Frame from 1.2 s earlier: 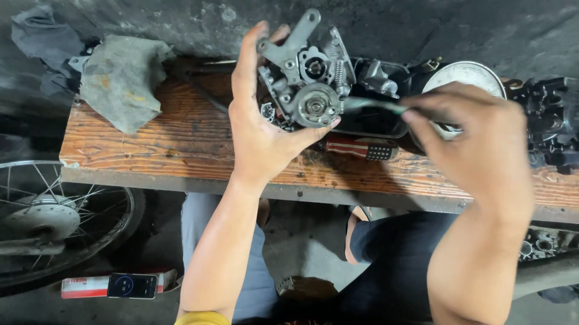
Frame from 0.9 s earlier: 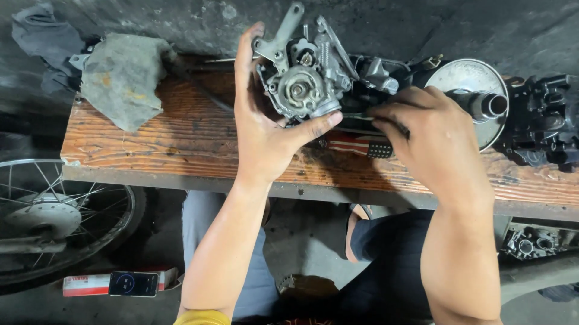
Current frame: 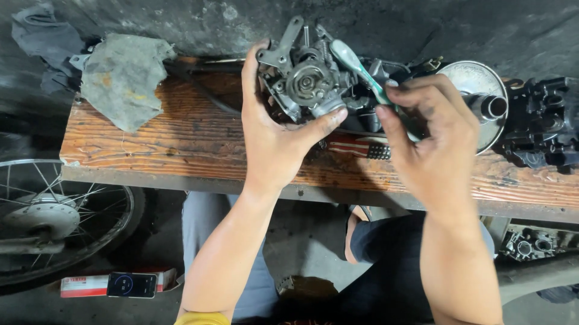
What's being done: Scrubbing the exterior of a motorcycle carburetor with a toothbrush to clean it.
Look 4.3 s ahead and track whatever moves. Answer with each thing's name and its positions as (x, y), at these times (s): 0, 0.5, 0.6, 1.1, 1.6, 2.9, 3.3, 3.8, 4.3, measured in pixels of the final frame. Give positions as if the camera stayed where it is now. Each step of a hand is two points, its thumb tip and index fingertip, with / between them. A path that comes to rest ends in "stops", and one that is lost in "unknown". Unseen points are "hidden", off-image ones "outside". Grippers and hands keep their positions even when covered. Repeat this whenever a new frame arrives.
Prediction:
metal motorcycle carburetor: (305, 78) (299, 77) (299, 78) (296, 74) (291, 72) (295, 71) (295, 71) (294, 72) (308, 73)
green and white toothbrush: (376, 88) (395, 93) (386, 95) (394, 81) (398, 82) (390, 101) (384, 89) (374, 91) (398, 85)
left hand: (342, 111)/(272, 41) (335, 107)/(275, 53) (336, 107)/(279, 53) (329, 104)/(276, 55) (323, 96)/(280, 56) (329, 102)/(284, 54) (319, 97)/(289, 56) (322, 98)/(291, 58) (341, 106)/(284, 55)
right hand: (382, 102)/(390, 99) (402, 106)/(407, 100) (390, 108)/(398, 105) (402, 100)/(410, 98) (400, 92)/(413, 96) (394, 106)/(404, 105) (390, 99)/(403, 97) (378, 100)/(392, 111) (401, 100)/(412, 101)

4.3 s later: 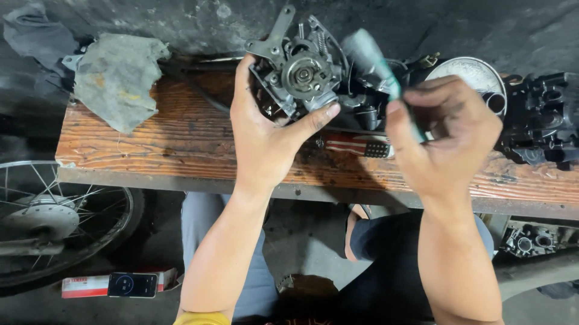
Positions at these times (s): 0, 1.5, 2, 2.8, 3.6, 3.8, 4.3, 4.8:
metal motorcycle carburetor: (300, 72) (303, 84) (304, 87) (307, 87) (301, 88) stops
green and white toothbrush: (393, 84) (411, 85) (376, 88) (400, 83) (408, 87) (411, 78) (419, 86) (403, 90)
left hand: (334, 106)/(276, 54) (325, 99)/(283, 53) (330, 102)/(278, 54) (328, 100)/(275, 51) (318, 101)/(265, 50) (319, 101)/(268, 51) (328, 103)/(263, 49) (328, 103)/(265, 48)
right hand: (395, 98)/(407, 99) (413, 89)/(427, 83) (377, 94)/(392, 96) (395, 85)/(410, 81) (408, 91)/(424, 86) (409, 81)/(426, 76) (415, 86)/(432, 85) (399, 95)/(414, 90)

